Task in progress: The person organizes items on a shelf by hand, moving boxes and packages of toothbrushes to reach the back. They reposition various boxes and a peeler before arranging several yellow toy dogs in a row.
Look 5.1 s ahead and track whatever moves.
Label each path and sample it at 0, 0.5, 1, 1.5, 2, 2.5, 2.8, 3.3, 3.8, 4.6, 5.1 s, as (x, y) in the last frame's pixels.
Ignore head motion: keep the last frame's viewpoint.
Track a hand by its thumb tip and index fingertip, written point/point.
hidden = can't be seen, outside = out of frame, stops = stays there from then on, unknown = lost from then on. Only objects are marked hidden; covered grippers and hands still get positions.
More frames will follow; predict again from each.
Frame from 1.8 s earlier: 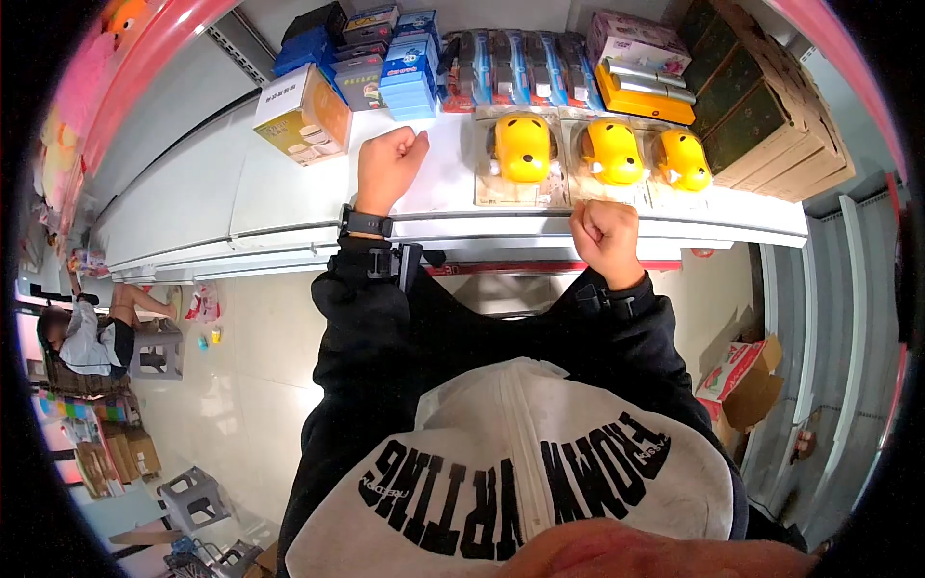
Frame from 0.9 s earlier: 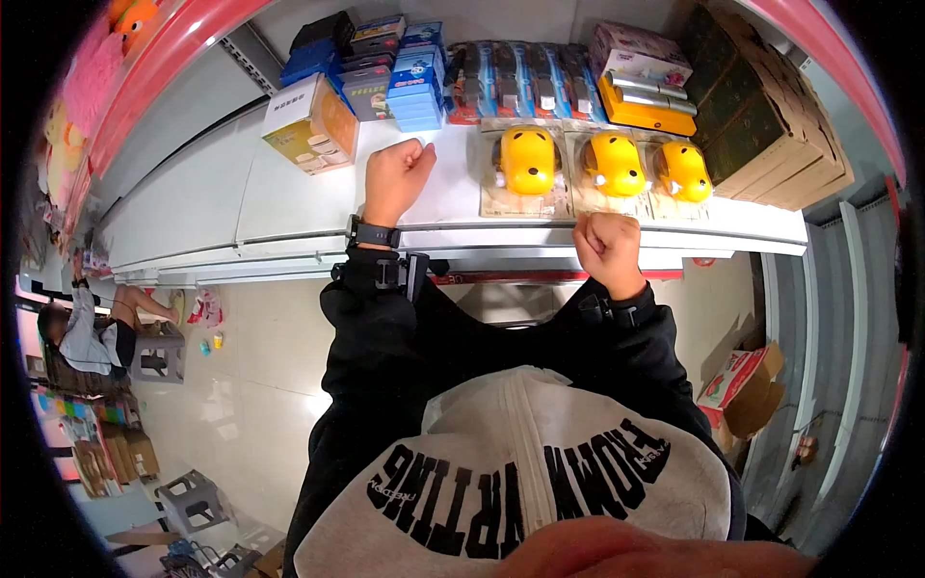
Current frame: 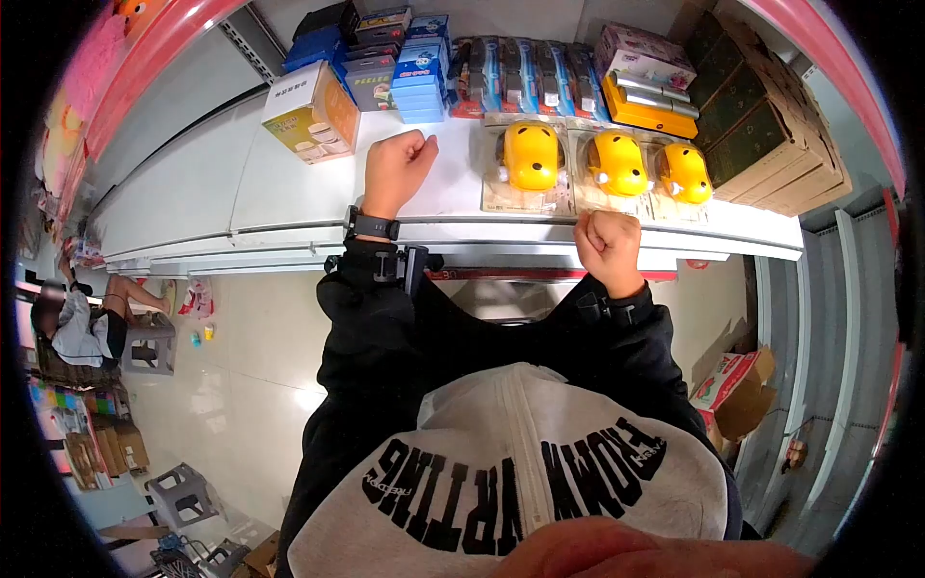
left hand: (434, 142)/(415, 159) (434, 142)/(413, 158) (433, 141)/(413, 159) (432, 141)/(413, 157) (403, 130)/(373, 109) (409, 136)/(396, 107) stops

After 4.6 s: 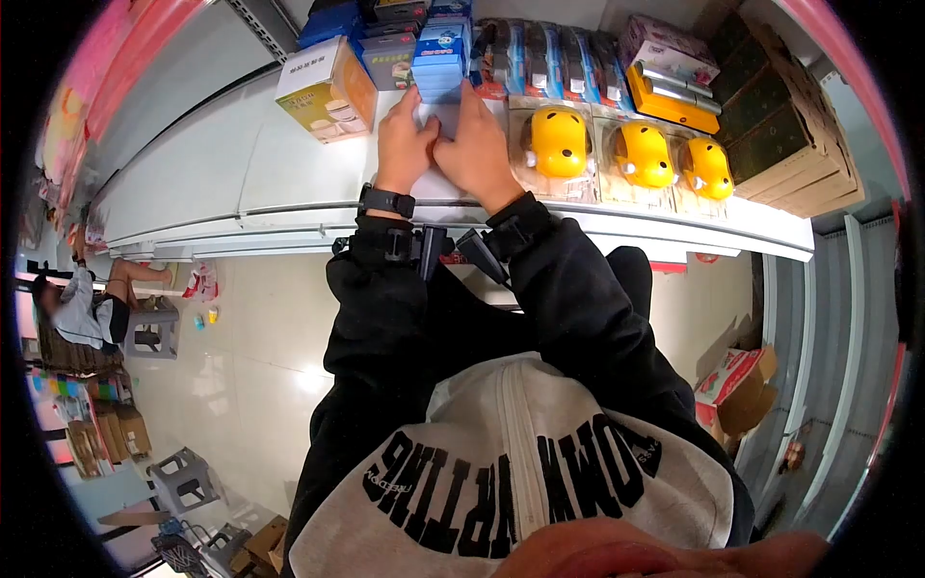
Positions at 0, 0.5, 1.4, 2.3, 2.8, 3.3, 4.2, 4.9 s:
right hand: (441, 131)/(473, 85) (447, 74)/(486, 43) (458, 2)/outside (443, 7)/outside (446, 7)/outside outside (455, 128)/(473, 85) (451, 136)/(471, 88)

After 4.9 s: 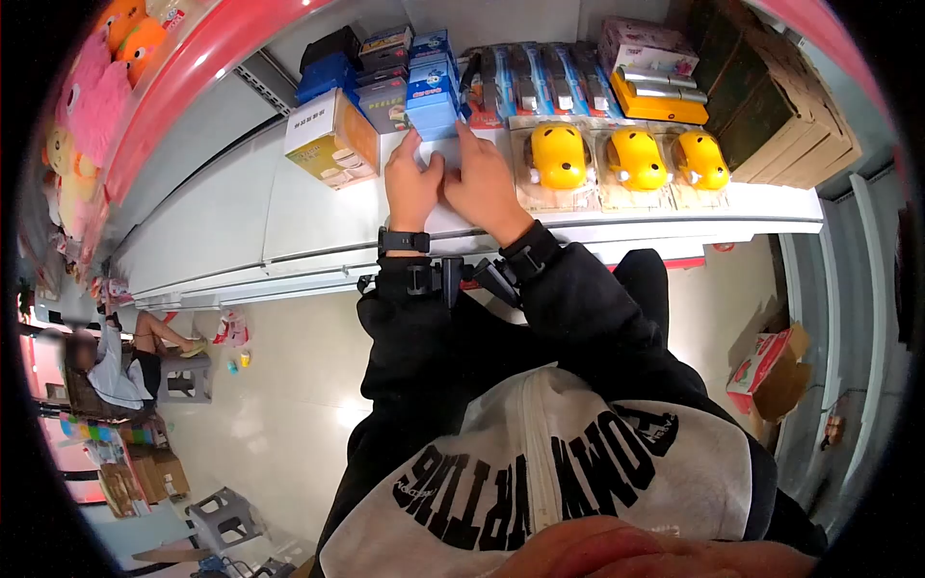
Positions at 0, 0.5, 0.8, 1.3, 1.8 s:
right hand: (451, 170)/(463, 123) (462, 55)/(470, 47) (445, 49)/(450, 54) (435, 57)/(439, 55) (438, 57)/(455, 63)

